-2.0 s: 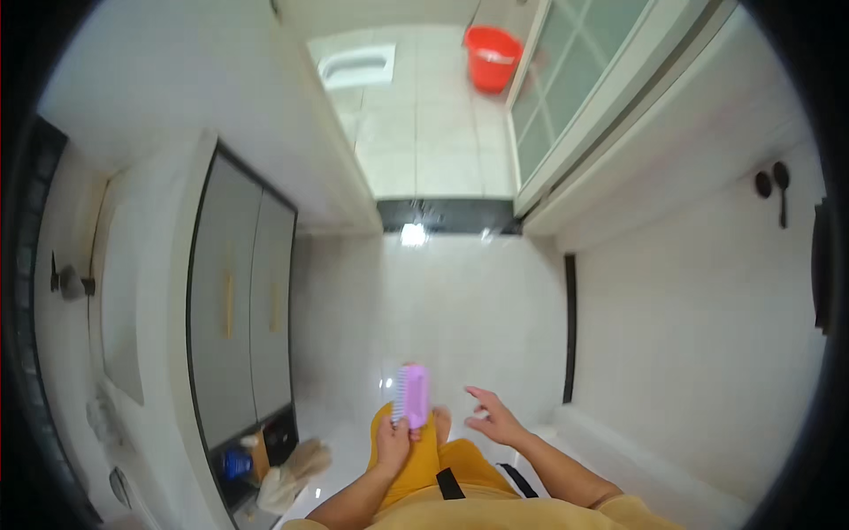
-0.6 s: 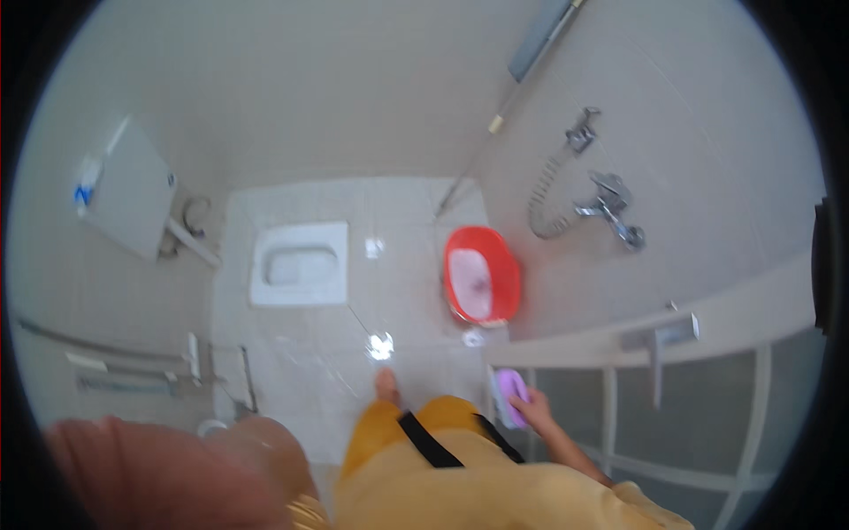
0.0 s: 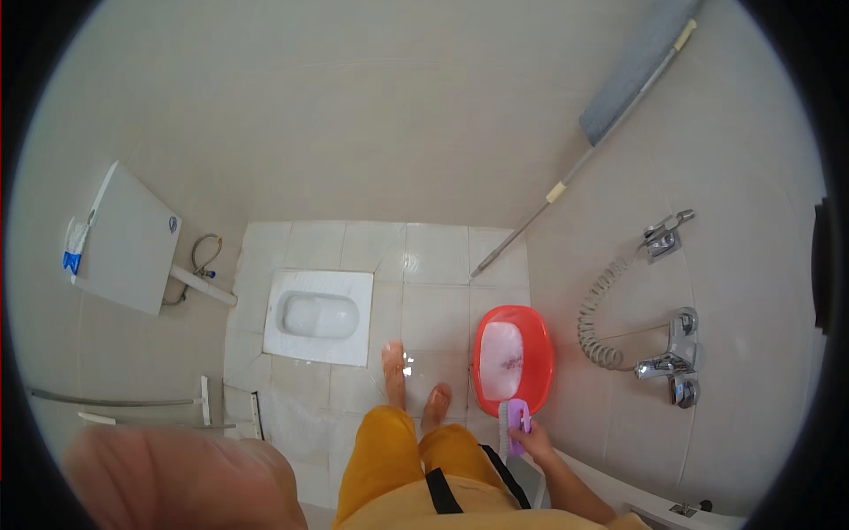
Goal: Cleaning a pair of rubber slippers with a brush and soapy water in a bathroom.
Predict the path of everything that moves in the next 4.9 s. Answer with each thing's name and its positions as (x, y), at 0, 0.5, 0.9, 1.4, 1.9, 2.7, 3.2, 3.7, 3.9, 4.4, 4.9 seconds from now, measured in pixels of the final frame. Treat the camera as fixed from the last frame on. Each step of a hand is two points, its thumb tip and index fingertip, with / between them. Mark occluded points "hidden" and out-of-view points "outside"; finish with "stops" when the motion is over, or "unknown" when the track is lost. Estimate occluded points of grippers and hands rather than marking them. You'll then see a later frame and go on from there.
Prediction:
purple scrub brush: (515, 425) (499, 438) (445, 388) (390, 347) (388, 333) (416, 340) (519, 353) (437, 322) (418, 330) (433, 340) (420, 352)
orange rubber slipper: (394, 368) (394, 368) (394, 368) (385, 329) (385, 324) (383, 329) (390, 330) (396, 328) stops
left hand: outside (298, 313)/(294, 297) (340, 366)/(347, 344) (378, 334)/(392, 318) (382, 333)/(392, 316) (376, 333)/(388, 314) (382, 334)/(390, 312) (392, 341)/(387, 314) stops
right hand: (508, 429)/(513, 425) (494, 434)/(507, 425) (441, 394)/(454, 376) (394, 361)/(392, 345) (389, 346)/(390, 331) (415, 355)/(424, 338) (509, 360)/(517, 359) (440, 333)/(448, 311) (415, 348)/(414, 329) (424, 347)/(427, 333) (411, 361)/(417, 346)

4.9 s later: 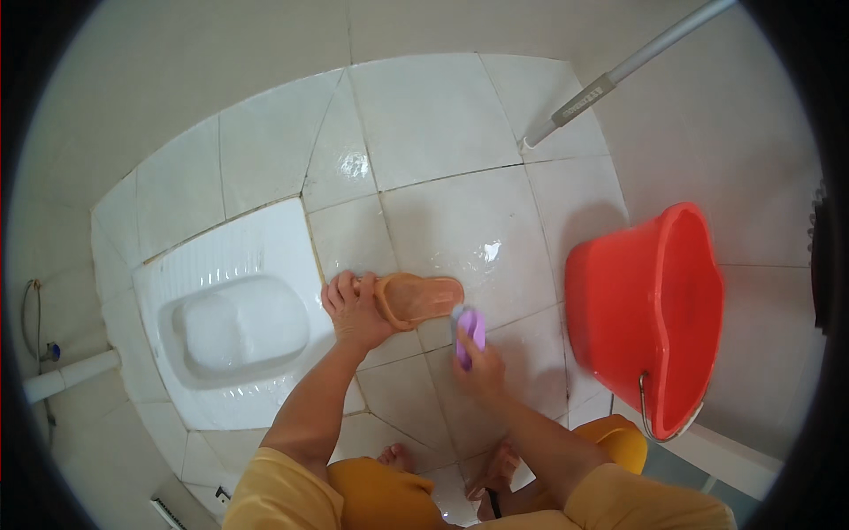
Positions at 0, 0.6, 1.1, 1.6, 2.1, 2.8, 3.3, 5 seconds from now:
purple scrub brush: (468, 335) (454, 340) (409, 288) (412, 296) (467, 306) (471, 305) (433, 316) (486, 356)
left hand: (408, 322)/(370, 274) (410, 318)/(373, 272) (411, 319)/(373, 268) (407, 315)/(366, 266) (409, 321)/(367, 269) (409, 319)/(370, 266) (391, 326)/(376, 254) (415, 301)/(414, 245)
right hand: (456, 358)/(458, 326) (447, 357)/(446, 328) (417, 315)/(397, 293) (423, 325)/(404, 304) (470, 333)/(453, 310) (457, 320)/(459, 290) (444, 334)/(440, 299) (487, 359)/(487, 329)

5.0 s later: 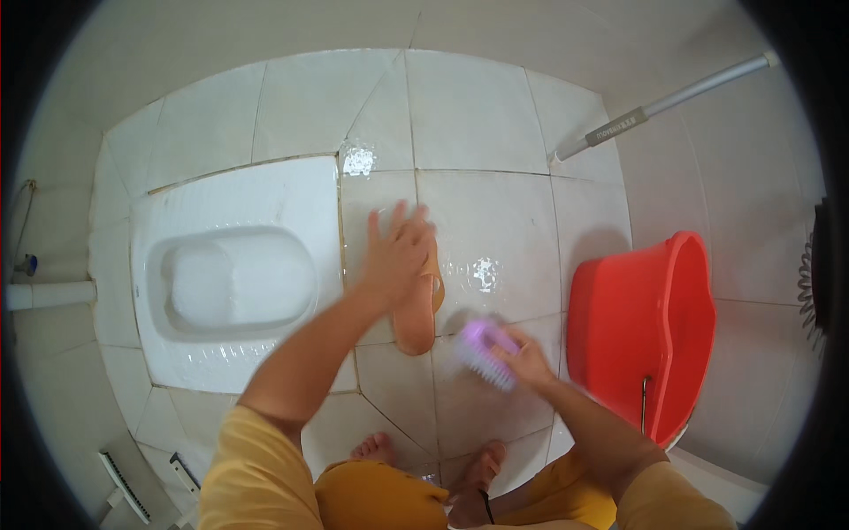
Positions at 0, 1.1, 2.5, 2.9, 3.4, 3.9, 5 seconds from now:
purple scrub brush: (488, 351) (510, 250) (440, 282) (417, 293) (463, 290) (461, 291) (472, 273)
orange rubber slipper: (417, 291) (429, 291) (425, 295) (440, 279) (431, 293) stops
left hand: (428, 283)/(439, 227) (416, 337)/(430, 311) (424, 336)/(425, 315) stops
right hand: (490, 354)/(492, 325) (497, 270)/(505, 247) (446, 307)/(441, 268) (438, 309)/(435, 274) (467, 312)/(472, 280) (465, 313)/(467, 279) (474, 292)/(478, 262)

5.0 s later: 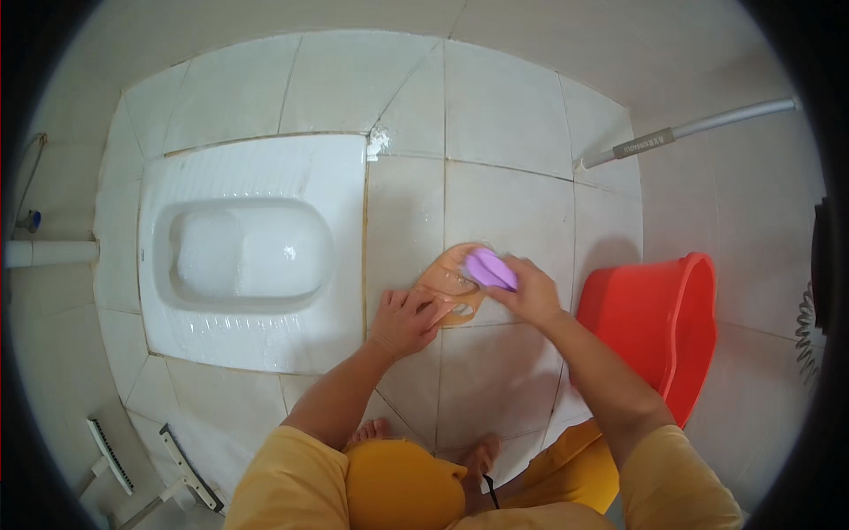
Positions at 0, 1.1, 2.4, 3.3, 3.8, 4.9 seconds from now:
purple scrub brush: (490, 269) (495, 252) (461, 310) (460, 319) (478, 301) (494, 340)
orange rubber slipper: (446, 286) (450, 287) (443, 281) (447, 276) (469, 259) (469, 269)
left hand: (433, 327)/(439, 309) (430, 326)/(442, 306) (429, 280)/(470, 219) (413, 292)/(464, 230) (439, 289)/(467, 213) (435, 287)/(467, 212)
right hand: (490, 288)/(496, 259) (492, 273)/(500, 244) (461, 333)/(474, 298) (450, 336)/(469, 304) (475, 328)/(494, 295) (487, 356)/(504, 335)

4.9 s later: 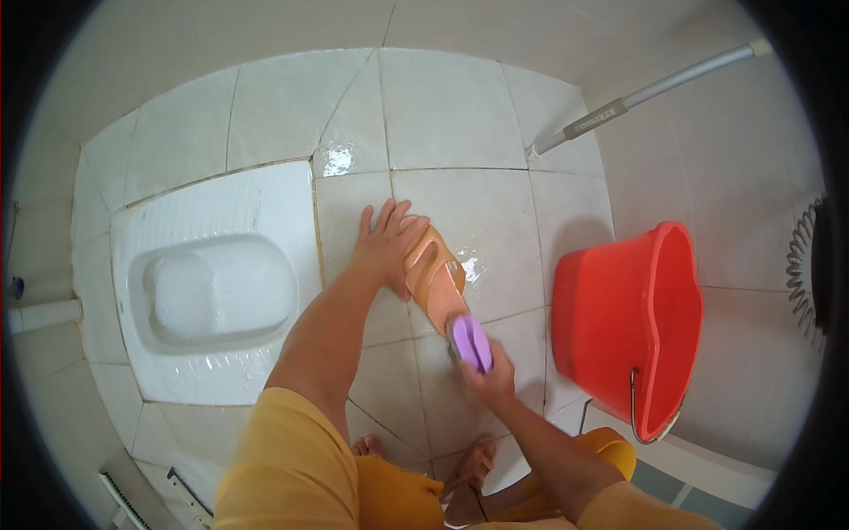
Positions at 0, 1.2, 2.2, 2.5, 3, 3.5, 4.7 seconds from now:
purple scrub brush: (470, 343) (477, 264) (524, 251) (460, 336) (506, 296) (524, 379) (500, 430)
orange rubber slipper: (434, 276) (432, 300) (436, 307) (433, 307) (435, 308) (424, 317) (424, 317)
orange rubber slipper: (474, 468) (474, 468) (474, 468) (474, 468) (474, 468) (474, 468) (448, 370)
left hand: (402, 299)/(422, 219) (429, 313)/(433, 283) (427, 326)/(425, 305) (411, 313)/(404, 289) (414, 313)/(404, 289) (468, 407)/(449, 378) (465, 367)/(490, 369)
right hand: (465, 360)/(479, 336) (475, 276)/(484, 256) (513, 265)/(527, 249) (450, 348)/(465, 327) (500, 312)/(516, 293) (557, 370)/(507, 371) (492, 444)/(513, 418)

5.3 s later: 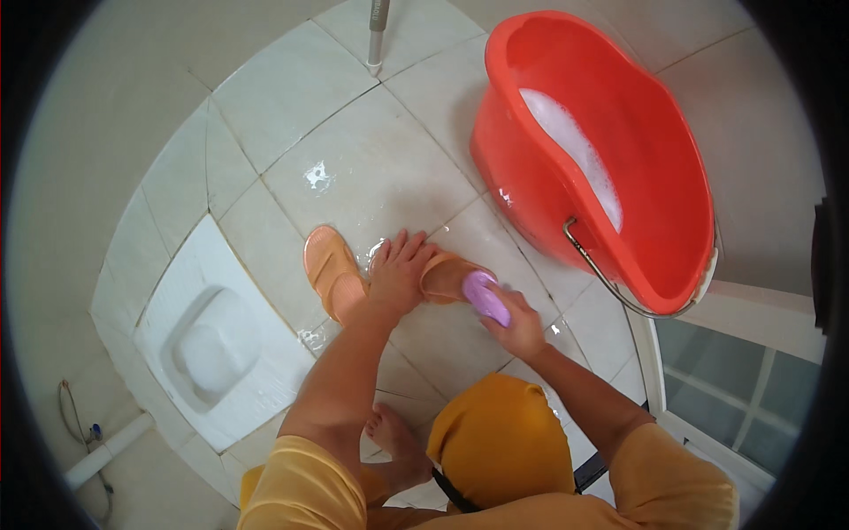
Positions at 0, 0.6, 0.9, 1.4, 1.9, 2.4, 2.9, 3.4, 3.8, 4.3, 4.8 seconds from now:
purple scrub brush: (486, 298) (543, 301) (522, 294) (459, 285) (535, 297) (481, 262) (496, 287) (488, 266) (495, 286) (471, 272) (495, 274)
left hand: (429, 291)/(434, 246) (429, 290)/(433, 247) (426, 291)/(431, 247) (421, 294)/(429, 247) (420, 290)/(431, 248) (420, 287)/(431, 243) (427, 304)/(428, 255) (434, 306)/(425, 262) (431, 308)/(416, 263) (434, 305)/(419, 256) (442, 307)/(428, 253)
right hand: (480, 320)/(483, 284) (524, 318)/(533, 290) (515, 313)/(523, 286) (463, 306)/(463, 271) (521, 312)/(528, 286) (486, 284)/(482, 246) (489, 301)/(499, 266) (484, 293)/(495, 266) (487, 295)/(497, 266) (467, 297)/(468, 258) (495, 297)/(489, 266)

